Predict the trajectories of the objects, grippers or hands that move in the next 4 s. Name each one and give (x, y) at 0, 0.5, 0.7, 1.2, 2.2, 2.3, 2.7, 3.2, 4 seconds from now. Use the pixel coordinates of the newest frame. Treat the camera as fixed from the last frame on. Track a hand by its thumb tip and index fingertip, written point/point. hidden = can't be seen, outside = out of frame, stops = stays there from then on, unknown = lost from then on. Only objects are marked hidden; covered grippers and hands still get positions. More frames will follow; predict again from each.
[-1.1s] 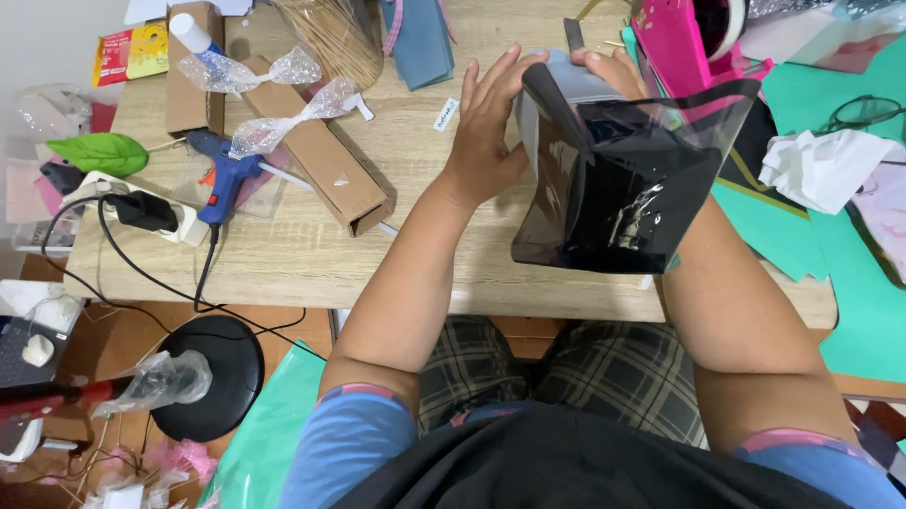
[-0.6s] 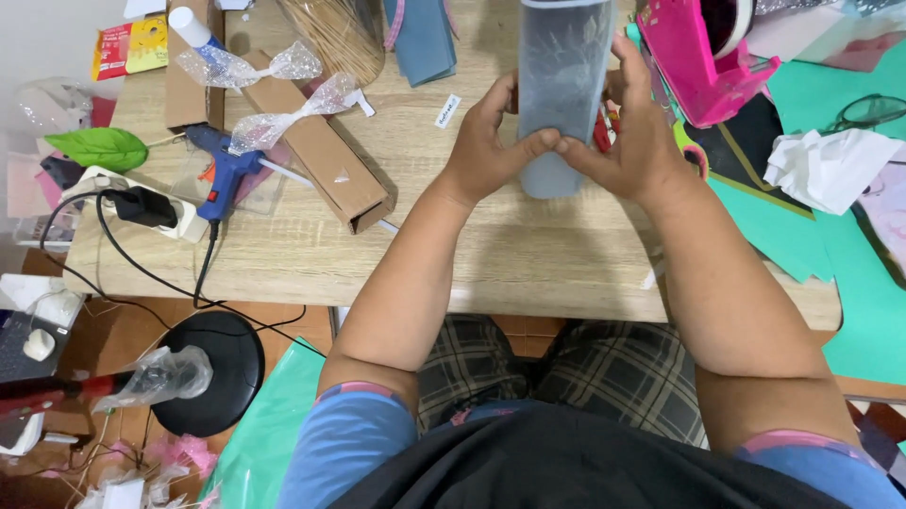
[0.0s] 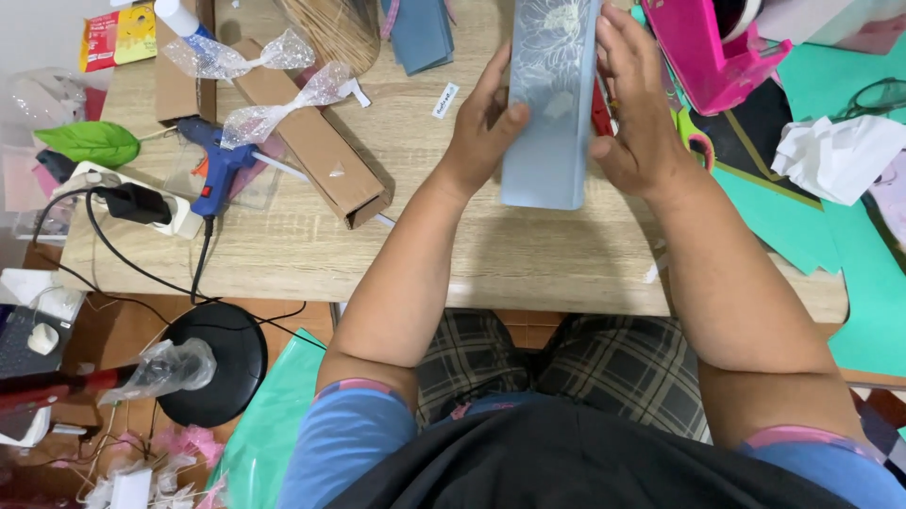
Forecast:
box wrapped in blue and black paper: (551, 96) (596, 46) (619, 82) (606, 84) (583, 106) (580, 106) (583, 112) stops
left hand: (523, 104)/(519, 38) (515, 98)/(524, 52) (556, 123)/(536, 92) (560, 143)/(529, 85) (547, 137)/(528, 109) (548, 137)/(528, 109) (543, 136)/(532, 107) stops
right hand: (603, 149)/(604, 23) (634, 129)/(615, 16) (609, 132)/(598, 74) (589, 116)/(587, 42) (618, 92)/(602, 71) (619, 99)/(624, 54) (579, 157)/(609, 137) (568, 167)/(584, 142) (566, 201)/(569, 145)

